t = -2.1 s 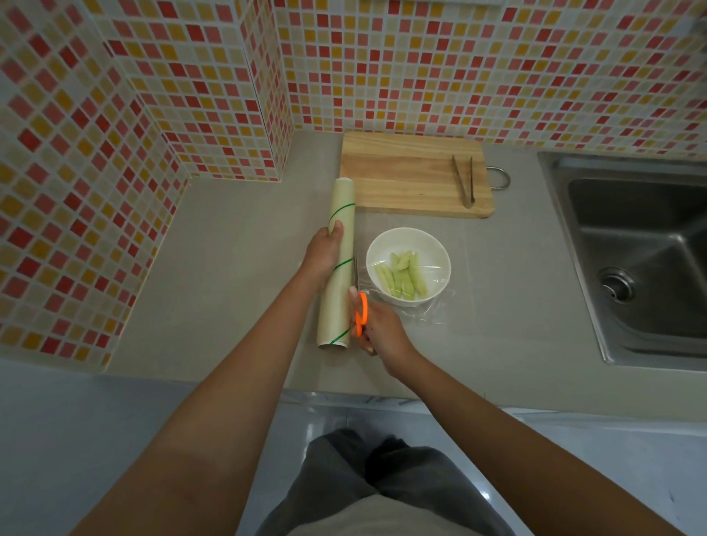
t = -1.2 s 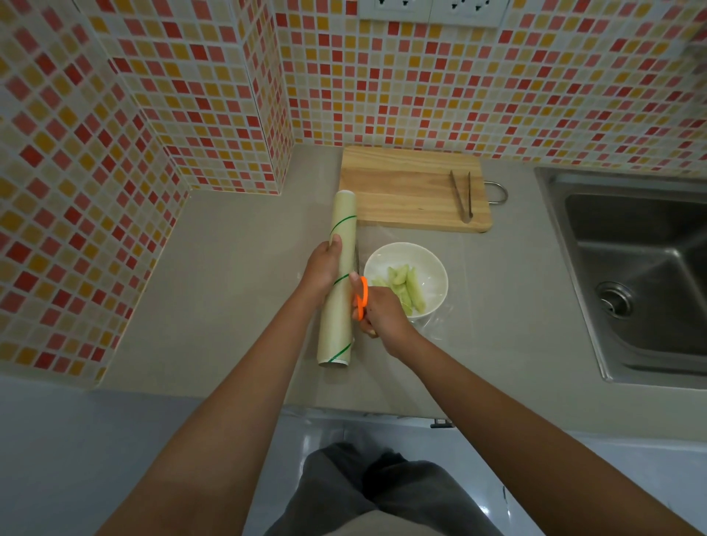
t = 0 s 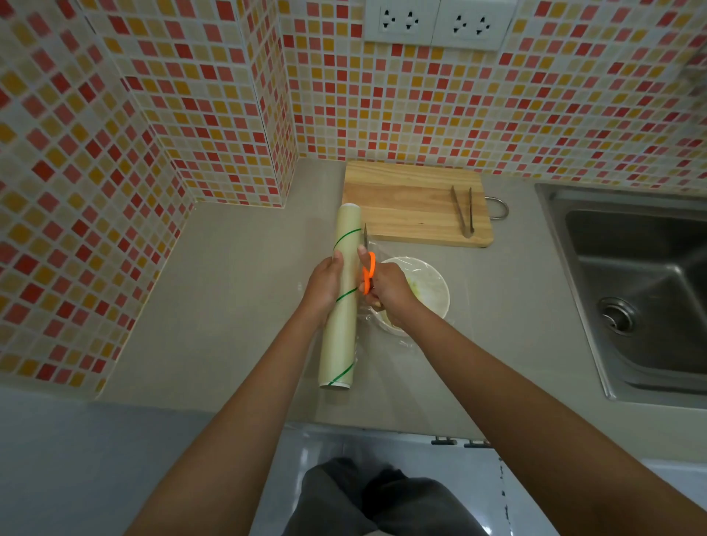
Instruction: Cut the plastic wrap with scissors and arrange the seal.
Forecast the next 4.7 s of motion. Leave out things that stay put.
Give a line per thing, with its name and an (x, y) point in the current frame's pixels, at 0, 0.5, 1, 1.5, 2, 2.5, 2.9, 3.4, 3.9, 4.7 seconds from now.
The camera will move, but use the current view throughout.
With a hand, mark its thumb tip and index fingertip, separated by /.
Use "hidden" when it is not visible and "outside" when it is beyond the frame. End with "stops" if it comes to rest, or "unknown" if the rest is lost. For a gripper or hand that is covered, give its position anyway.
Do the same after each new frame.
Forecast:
roll of plastic wrap with green bands: (344, 294) (344, 293) (346, 296) (345, 301) (323, 308) (321, 316) (321, 320) (310, 317) stops
orange-handled scissors: (368, 260) (369, 247) (376, 233) (381, 221) (470, 256) (484, 310) (482, 310) (479, 307) (481, 308) (486, 313)
left hand: (339, 250)/(355, 268) (340, 250)/(357, 269) (344, 251)/(357, 270) (344, 255)/(357, 276) (326, 266)/(327, 279) (334, 282)/(312, 284) (328, 284)/(308, 289) (322, 283)/(301, 286) (328, 279)/(294, 268) (380, 251)/(369, 273)
right hand: (359, 246)/(364, 282) (361, 234)/(360, 263) (366, 218)/(373, 253) (371, 208)/(377, 241) (465, 252)/(459, 274) (486, 317)/(493, 331) (483, 316)/(493, 327) (480, 317)/(492, 324) (482, 311)/(495, 318) (456, 265)/(446, 279)

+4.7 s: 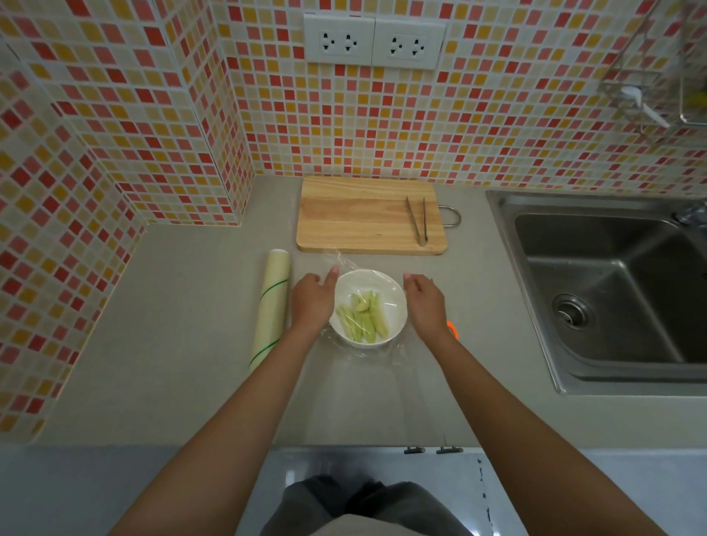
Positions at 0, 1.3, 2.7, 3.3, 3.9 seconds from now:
left hand: (333, 265)/(326, 287) (321, 284)/(322, 295) (329, 290)/(339, 285) (333, 291)/(340, 284) (336, 276)/(336, 261)
right hand: (408, 274)/(400, 288) (411, 290)/(398, 287) (403, 287)/(391, 279) (403, 287)/(390, 279) (401, 279)/(388, 275)

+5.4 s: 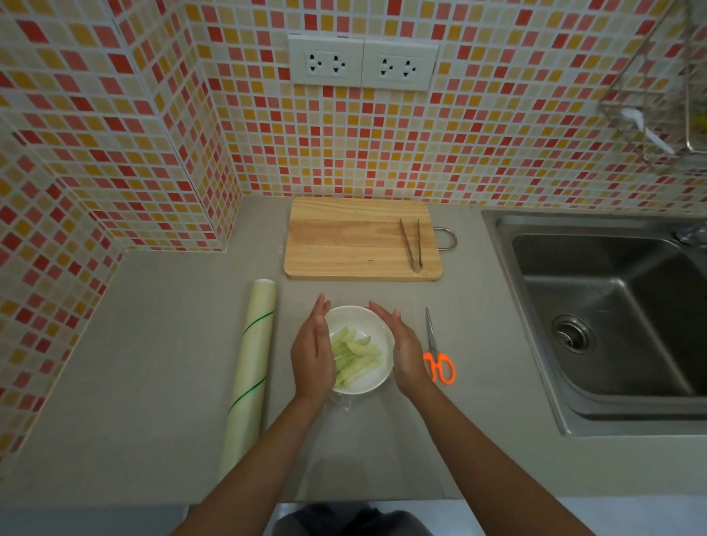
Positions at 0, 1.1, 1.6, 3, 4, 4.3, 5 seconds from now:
left hand: (317, 317)/(322, 295) (304, 313)/(312, 336) (304, 309)/(309, 333) (301, 313)/(320, 322) (321, 293)/(343, 296) (303, 295)/(325, 298) (310, 290)/(340, 299)
right hand: (392, 311)/(369, 309) (385, 307)/(375, 302) (395, 317)/(381, 310) (393, 316)/(378, 310) (395, 302)/(367, 309) (405, 296)/(381, 301) (400, 311)/(375, 313)

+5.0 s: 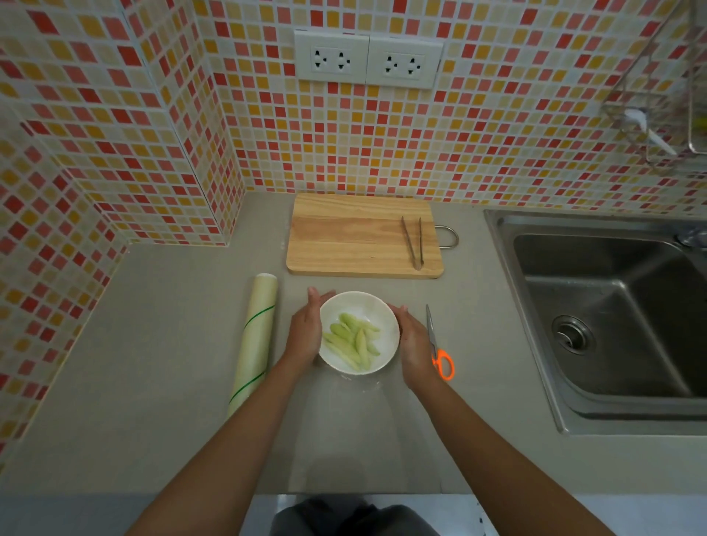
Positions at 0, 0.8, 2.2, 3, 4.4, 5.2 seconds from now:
left hand: (312, 285)/(341, 294) (310, 292)/(338, 299) (332, 297)/(350, 313) (319, 311)/(333, 303) (337, 287)/(353, 288) (328, 290)/(347, 305)
right hand: (401, 307)/(375, 309) (390, 293)/(364, 305) (383, 305)/(366, 321) (385, 305)/(371, 304) (397, 302)/(374, 310) (403, 295)/(383, 309)

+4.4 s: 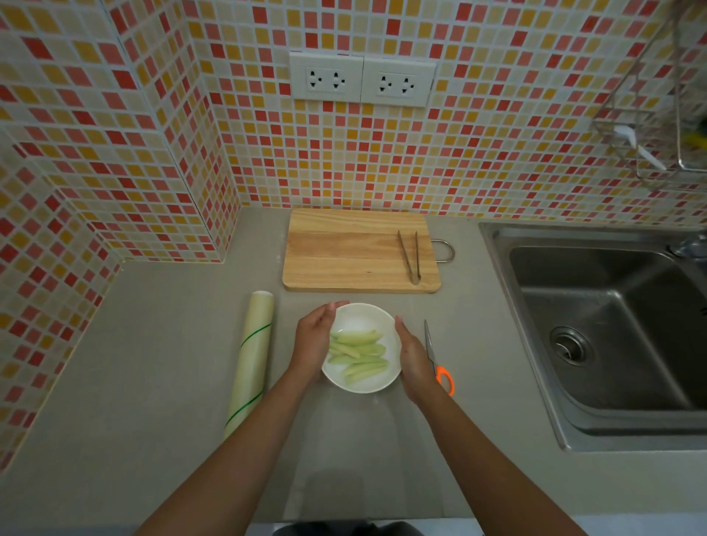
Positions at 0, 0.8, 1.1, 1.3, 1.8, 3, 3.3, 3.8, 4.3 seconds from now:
left hand: (334, 305)/(350, 305) (325, 307)/(345, 322) (330, 315)/(344, 327) (333, 311)/(346, 326) (320, 301)/(347, 326) (322, 295)/(351, 320) (317, 327)/(333, 320) (323, 310)/(343, 315) (312, 319)/(329, 312)
right hand: (395, 319)/(372, 327) (400, 311)/(381, 326) (398, 322)/(379, 333) (395, 309)/(375, 319) (401, 310)/(386, 323) (394, 313)/(369, 320) (394, 321)/(370, 323) (394, 312)/(368, 323) (402, 313)/(378, 318)

